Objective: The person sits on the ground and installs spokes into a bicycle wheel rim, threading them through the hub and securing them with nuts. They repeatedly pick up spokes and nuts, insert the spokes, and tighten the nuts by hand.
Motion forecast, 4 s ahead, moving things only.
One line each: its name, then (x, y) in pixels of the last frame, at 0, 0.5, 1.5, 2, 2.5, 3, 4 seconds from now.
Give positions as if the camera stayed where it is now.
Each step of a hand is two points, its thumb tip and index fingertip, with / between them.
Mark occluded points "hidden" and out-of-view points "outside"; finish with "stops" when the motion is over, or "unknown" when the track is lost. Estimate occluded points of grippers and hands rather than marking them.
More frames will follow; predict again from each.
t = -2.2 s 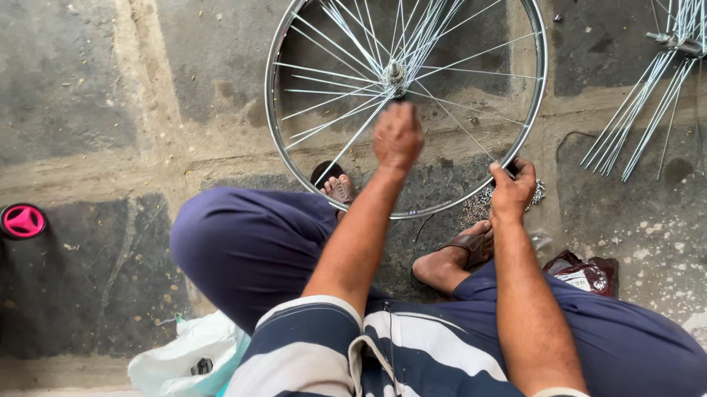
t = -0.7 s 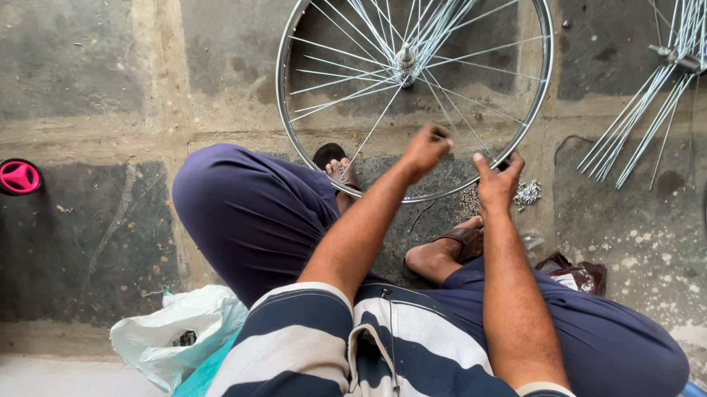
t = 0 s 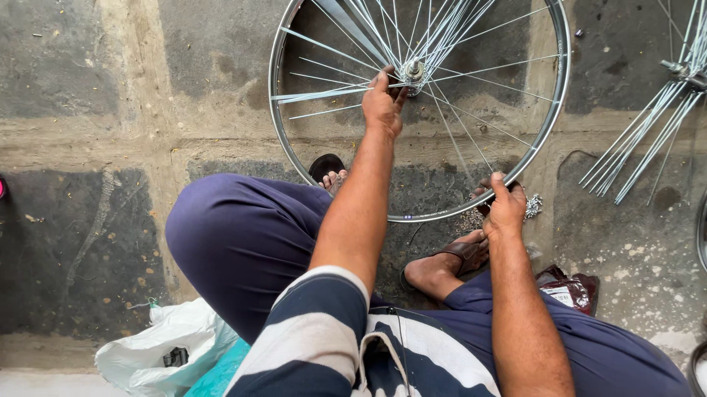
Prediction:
silver bicycle wheel with hub and spokes: (416, 74) (412, 76) (411, 98) (425, 103) (427, 99) (428, 96) (425, 81)
left hand: (379, 75)/(391, 68) (339, 97)/(330, 105) (464, 190)/(459, 197) (483, 195)/(477, 202) (483, 195)/(478, 201) (484, 198)/(481, 202) (485, 192)/(479, 194)
right hand: (498, 175)/(499, 176) (480, 174)/(497, 168) (519, 179)/(517, 176) (490, 213)/(492, 213) (506, 215)/(507, 208) (538, 215)/(539, 209) (534, 190)/(537, 192)

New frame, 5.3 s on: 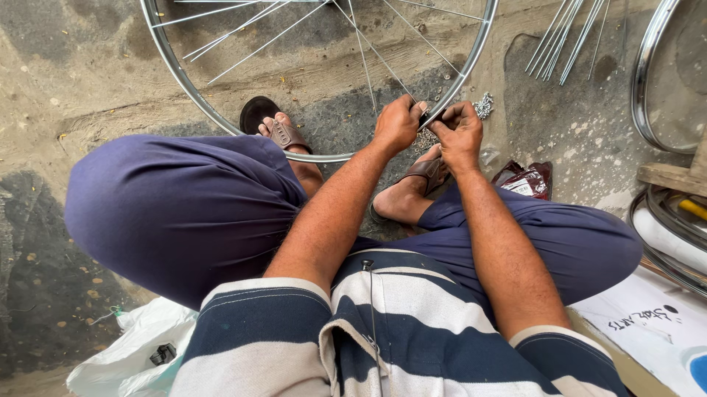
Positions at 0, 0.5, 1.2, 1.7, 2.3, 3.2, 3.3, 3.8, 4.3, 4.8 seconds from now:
silver bicycle wheel with hub and spokes: (323, 22) (321, 26) (325, 29) outside outside (327, 13) (326, 21) (326, 36) (324, 89) (324, 89)
left hand: (423, 103)/(415, 112) (423, 108)/(409, 113) (431, 109)/(422, 107) (434, 108)/(420, 109) (438, 107)/(424, 112) (445, 101)/(434, 101) (444, 101)/(433, 101) (438, 90)/(395, 64) (447, 76)/(430, 85) (469, 99)/(456, 95)
right hand: (431, 121)/(444, 115) (431, 123)/(431, 116) (426, 141)/(426, 138) (430, 125)/(434, 128) (509, 104)/(511, 97) (489, 125)/(491, 126) (489, 125)/(491, 127) (483, 125)/(487, 129) (492, 106)/(496, 112) (485, 96)/(486, 92)

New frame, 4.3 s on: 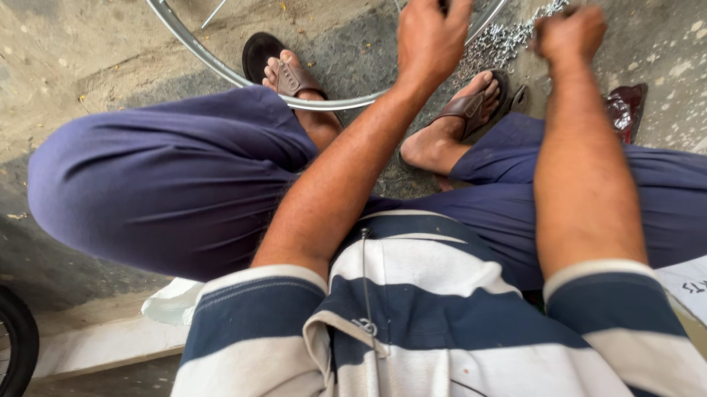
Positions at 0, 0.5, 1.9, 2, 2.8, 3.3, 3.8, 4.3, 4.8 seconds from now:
silver bicycle wheel with hub and spokes: (320, 22) (320, 22) (320, 22) outside outside outside outside outside outside
left hand: outside/(449, 7) (502, 20)/(485, 16) (477, 24)/(484, 9) (448, 12)/outside (441, 32)/(436, 43) (459, 24)/(446, 36) (454, 25)/(442, 39) (457, 31)/(443, 40) (467, 29)/(452, 44)
right hand: (549, 21)/(554, 30) (516, 17)/(518, 11) (491, 39)/(494, 28) (492, 36)/(497, 24) (474, 52)/(478, 39) (458, 58)/(480, 46) (456, 54)/(475, 48) (467, 52)/(472, 39) (477, 63)/(481, 55)

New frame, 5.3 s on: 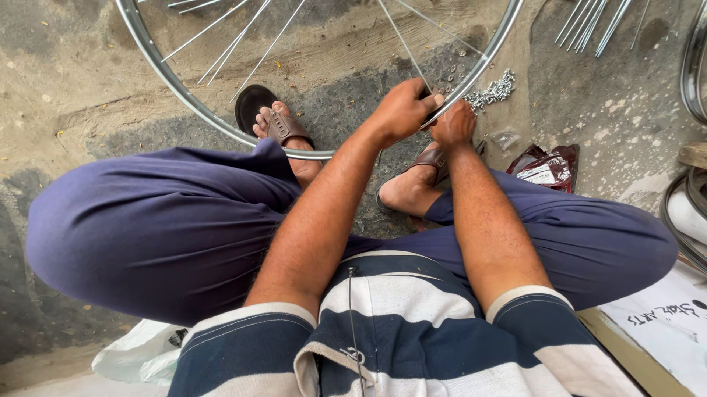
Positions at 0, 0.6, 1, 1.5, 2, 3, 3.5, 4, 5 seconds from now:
silver bicycle wheel with hub and spokes: (318, 22) (315, 7) outside outside outside outside outside outside outside
left hand: (444, 98)/(430, 105) (444, 96)/(432, 103) (436, 97)/(416, 100) (435, 92)/(419, 101) (425, 76)/(410, 82) (439, 149)/(440, 135) (433, 138)/(438, 126) (253, 24)/(249, 3) (368, 56)/(354, 56)
right hand: (436, 95)/(443, 111) (496, 98)/(492, 93) (479, 89)/(482, 92) (479, 85)/(484, 94) (489, 117)/(487, 118) (451, 149)/(448, 137) (440, 139)/(446, 126) (384, 166)/(385, 160) (399, 126)/(402, 119)

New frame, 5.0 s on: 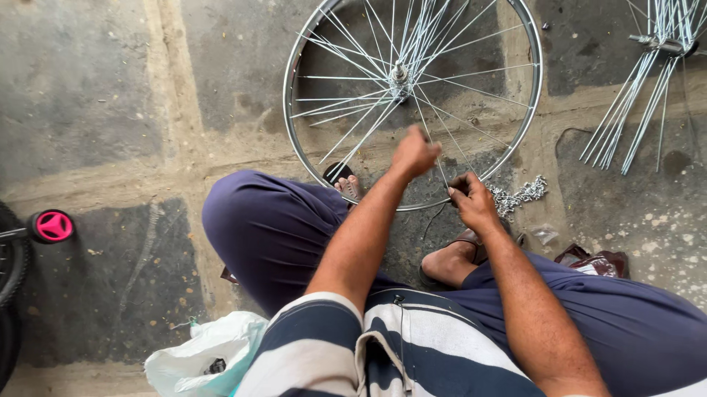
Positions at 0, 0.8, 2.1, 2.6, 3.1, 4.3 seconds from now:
left hand: (432, 140)/(422, 140) (392, 72)/(394, 66) (378, 77)/(378, 78) (378, 76)/(379, 74) (369, 72)/(363, 71) (386, 117)/(376, 123)
right hand: (450, 190)/(453, 185) (467, 191)/(472, 190) (467, 181)/(471, 178) (465, 183)/(469, 180) (463, 179)/(469, 178) (463, 177)/(468, 173)

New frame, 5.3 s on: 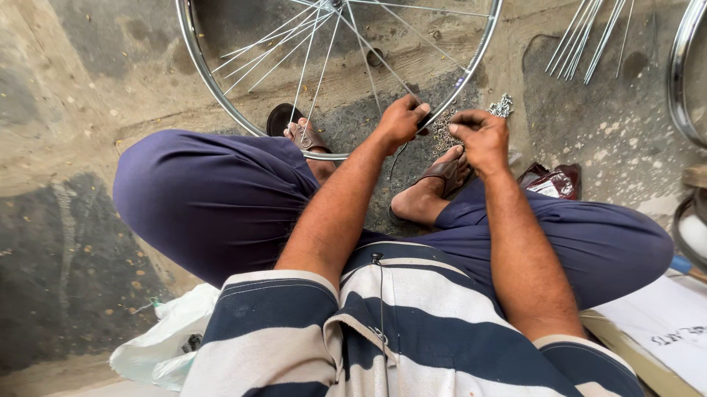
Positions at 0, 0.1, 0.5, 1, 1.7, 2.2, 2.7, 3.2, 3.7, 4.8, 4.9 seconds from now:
silver bicycle wheel with hub and spokes: (337, 22) (337, 23) (339, 28) (340, 15) (340, 2) (340, 4) (344, 3) (347, 1) outside (348, 29) (345, 29)
right hand: (451, 126)/(452, 118) (442, 130)/(443, 121) (438, 120)/(451, 113) (439, 118)/(454, 109) (433, 127)/(434, 120) (433, 127)/(435, 122) (432, 127)/(435, 123) (433, 127)/(436, 123) (431, 124)/(437, 122) (471, 89)/(471, 92) (479, 89)/(476, 90)

